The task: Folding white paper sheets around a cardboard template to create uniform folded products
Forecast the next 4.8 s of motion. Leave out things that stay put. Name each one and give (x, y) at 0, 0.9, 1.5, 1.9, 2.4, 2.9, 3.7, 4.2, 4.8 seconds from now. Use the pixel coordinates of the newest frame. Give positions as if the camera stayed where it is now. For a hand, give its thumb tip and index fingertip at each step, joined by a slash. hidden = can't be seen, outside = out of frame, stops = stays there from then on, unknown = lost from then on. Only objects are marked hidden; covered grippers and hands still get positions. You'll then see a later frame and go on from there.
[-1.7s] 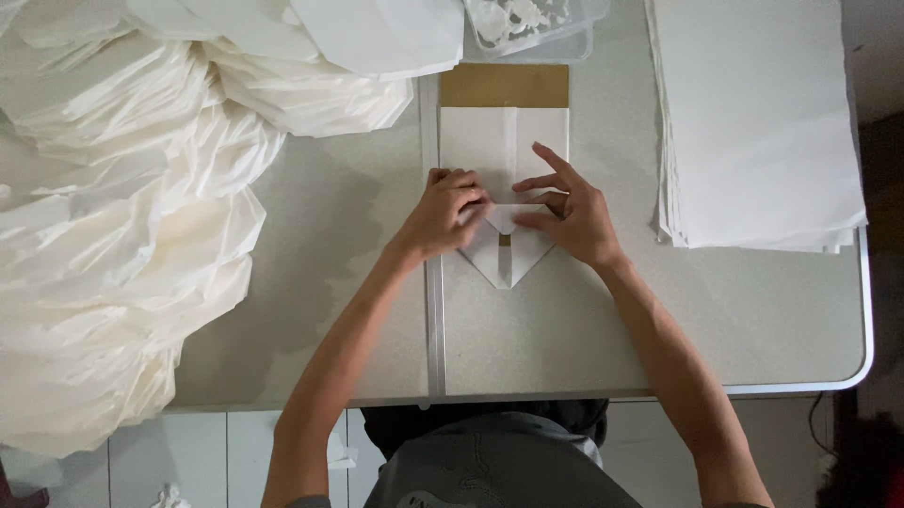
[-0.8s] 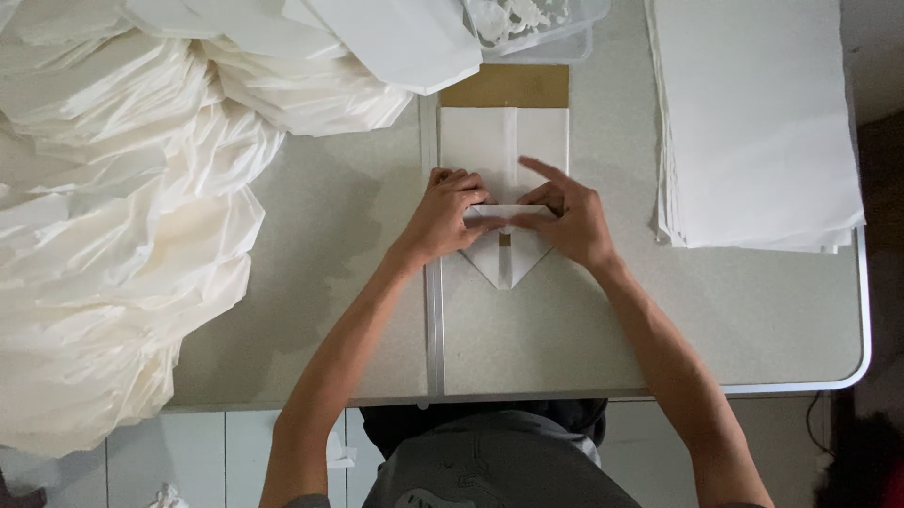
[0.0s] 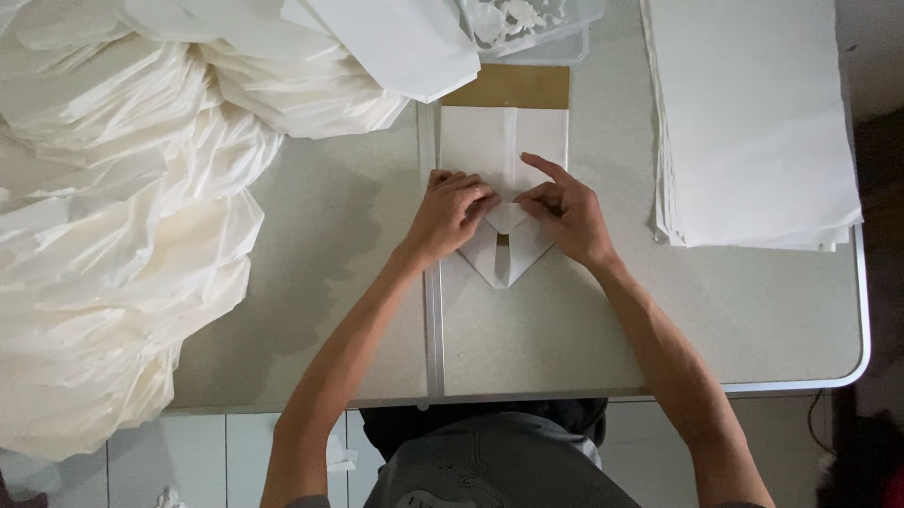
left hand: (500, 200)/(495, 201) (493, 222)/(486, 210) (508, 275)/(512, 272) (492, 254)/(500, 244) (476, 252)/(471, 243) (476, 276)/(471, 261) (469, 263)/(468, 253) (474, 264)/(468, 250) (481, 263)/(469, 250)
right hand: (526, 206)/(523, 155) (523, 238)/(512, 188) (535, 257)/(505, 193) (527, 277)/(502, 206) (521, 270)/(499, 208) (519, 268)/(497, 225) (491, 266)/(486, 250) (493, 257)/(480, 213) (489, 284)/(488, 260)

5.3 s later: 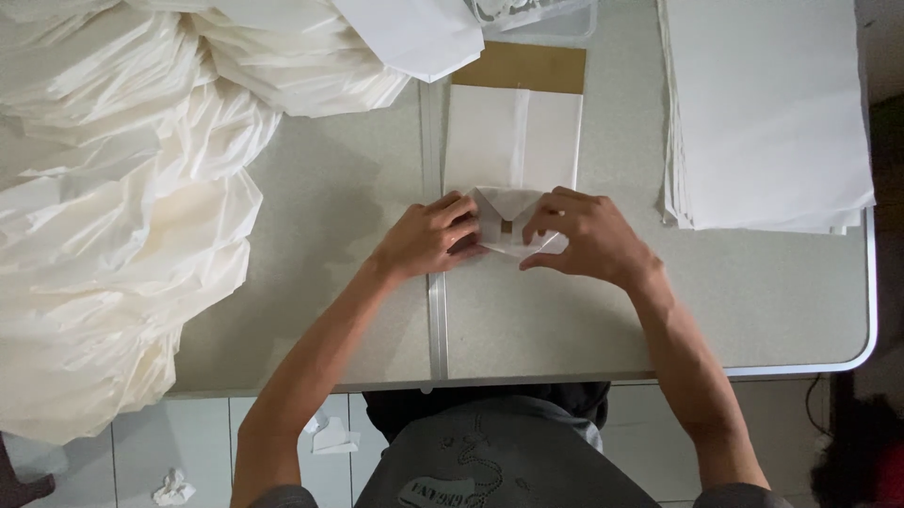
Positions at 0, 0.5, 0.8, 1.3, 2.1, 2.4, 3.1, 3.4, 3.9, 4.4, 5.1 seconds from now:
left hand: (483, 247)/(469, 235) (480, 240)/(470, 231) (484, 245)/(470, 232) (481, 247)/(469, 241) (478, 221)/(477, 208) (475, 230)/(480, 204) (473, 217)/(480, 220) (481, 249)/(476, 236) (496, 224)/(479, 211) (487, 234)/(483, 208) (498, 231)/(498, 165)
right hand: (523, 261)/(530, 242) (520, 250)/(520, 224) (525, 252)/(515, 211) (545, 245)/(521, 205) (553, 219)/(555, 145) (562, 225)/(555, 160) (531, 255)/(524, 240) (530, 239)/(536, 186) (509, 222)/(544, 173) (523, 243)/(532, 172) (509, 230)/(532, 146)

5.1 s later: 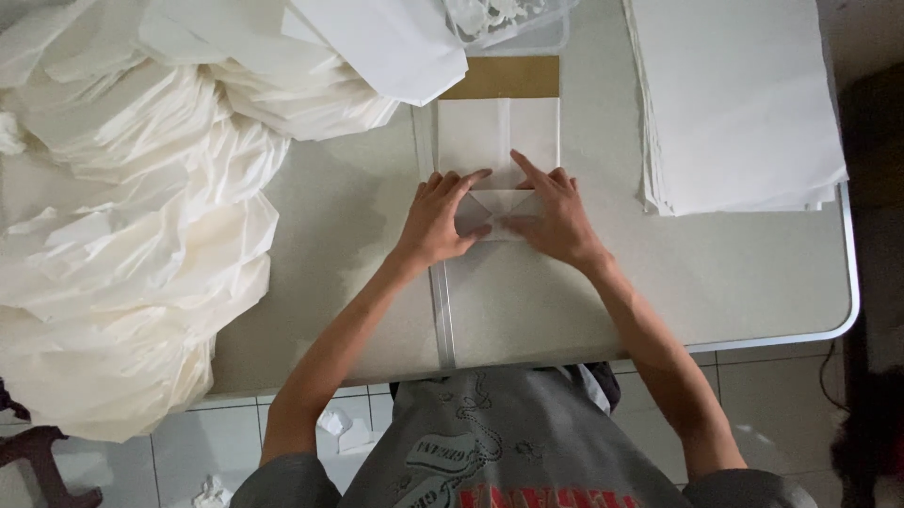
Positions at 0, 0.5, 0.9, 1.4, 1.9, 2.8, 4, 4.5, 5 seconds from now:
white paper bag with folded bottom: (499, 165) (500, 165) (499, 162) (497, 166) (499, 160) (484, 162) (519, 150) (497, 159) (501, 161)
finished flat white paper bag: (393, 42) (393, 42) (393, 42) (393, 42) (393, 42) (372, 4) (269, 11) stops
left hand: (492, 230)/(487, 171) (492, 223)/(484, 163) (508, 222)/(507, 172) (493, 213)/(493, 209) (495, 218)/(492, 203) (494, 215)/(493, 200) (495, 215)/(494, 206) (494, 221)/(488, 217) (483, 240)/(473, 234)
right hand: (502, 229)/(516, 152) (509, 235)/(525, 150) (501, 220)/(516, 150) (502, 216)/(512, 157) (505, 215)/(500, 167) (417, 53)/outside (261, 85)/(219, 18) (494, 221)/(492, 205) (507, 247)/(499, 219)

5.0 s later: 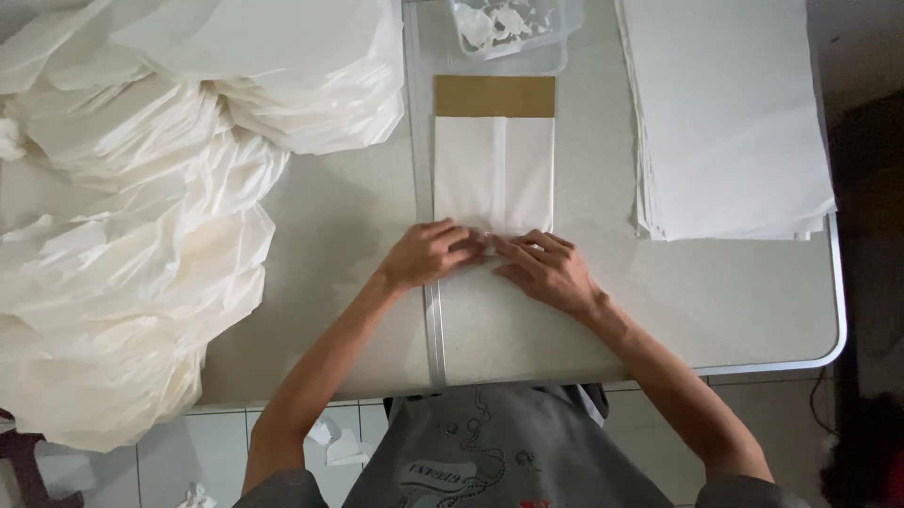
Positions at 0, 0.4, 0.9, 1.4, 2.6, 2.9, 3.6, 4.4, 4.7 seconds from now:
white paper bag with folded bottom: (494, 183) (490, 196) (491, 193) (495, 195) (501, 190) (519, 175) (602, 96) (484, 173) (474, 170)
brown cardboard template: (494, 97) (483, 114) (484, 108) (437, 145) (420, 221) (417, 210) (497, 201) (554, 166) (554, 166)
left hand: (476, 259)/(466, 253) (481, 268)/(472, 267) (468, 273)/(466, 272) (447, 260)/(419, 230) (412, 183)/(355, 145) (409, 180)/(352, 140) (453, 207)/(425, 151) (464, 230)/(469, 211) (493, 238)/(493, 225)
right hand: (499, 268)/(491, 240) (485, 263)/(483, 245) (493, 280)/(482, 247) (563, 242)/(565, 224) (579, 152)/(652, 114) (594, 145)/(637, 108) (669, 141)/(680, 149) (533, 192)/(543, 176) (512, 212)/(512, 176)

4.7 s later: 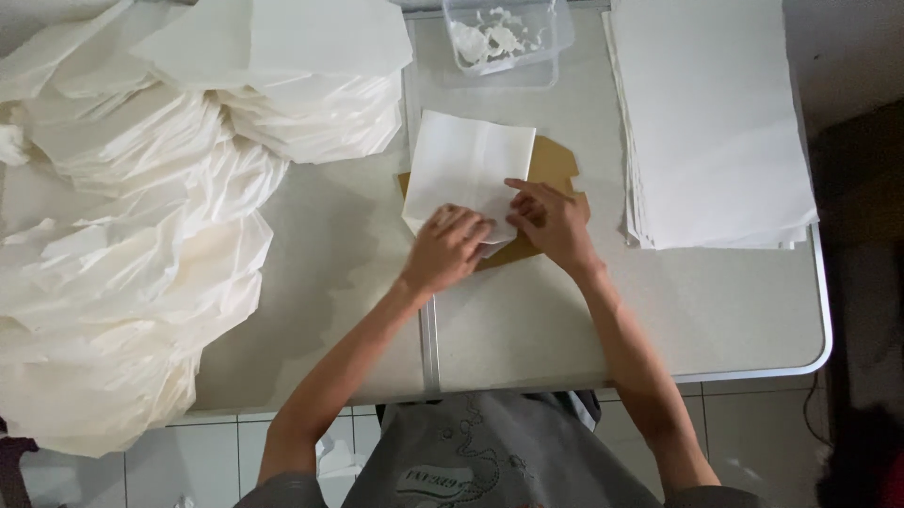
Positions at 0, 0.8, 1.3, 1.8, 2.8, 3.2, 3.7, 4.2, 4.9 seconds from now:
white paper bag with folded bottom: (470, 178) (469, 182) (455, 194) (469, 185) (463, 190) (464, 191) (467, 187) stops
left hand: (489, 244)/(488, 231) (497, 235)/(502, 235) (500, 243)/(499, 244) stops
right hand: (508, 219)/(507, 184) (515, 238)/(499, 195) (518, 244)/(501, 191) (510, 246)/(502, 214) (530, 170)/(529, 126) (531, 135)/(535, 106) (508, 245)/(505, 208) (509, 252)/(504, 214) (515, 254)/(500, 215)

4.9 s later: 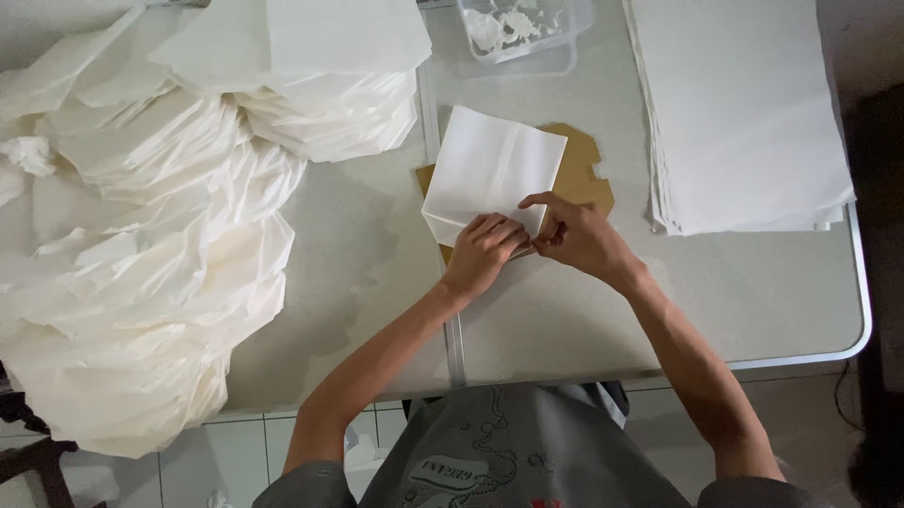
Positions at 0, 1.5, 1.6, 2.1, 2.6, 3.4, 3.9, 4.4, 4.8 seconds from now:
white paper bag with folded bottom: (492, 179) (482, 179) (482, 179) (480, 184) (539, 196) (543, 205) (538, 197) (540, 211) (539, 214)
left hand: (519, 239)/(525, 238) (525, 241)/(513, 232) (530, 236)/(516, 229) (520, 233)/(520, 235) (525, 245)/(528, 200) (497, 253)/(465, 166) (491, 255)/(470, 169) (498, 254)/(469, 162) (496, 249)/(462, 158)
right hand: (539, 246)/(523, 207) (530, 214)/(534, 188) (529, 207)/(534, 188) (535, 225)/(536, 207) (566, 199)/(552, 169) (502, 236)/(490, 189) (476, 225)/(456, 183) (494, 137)/(491, 92) (498, 174)/(490, 132)

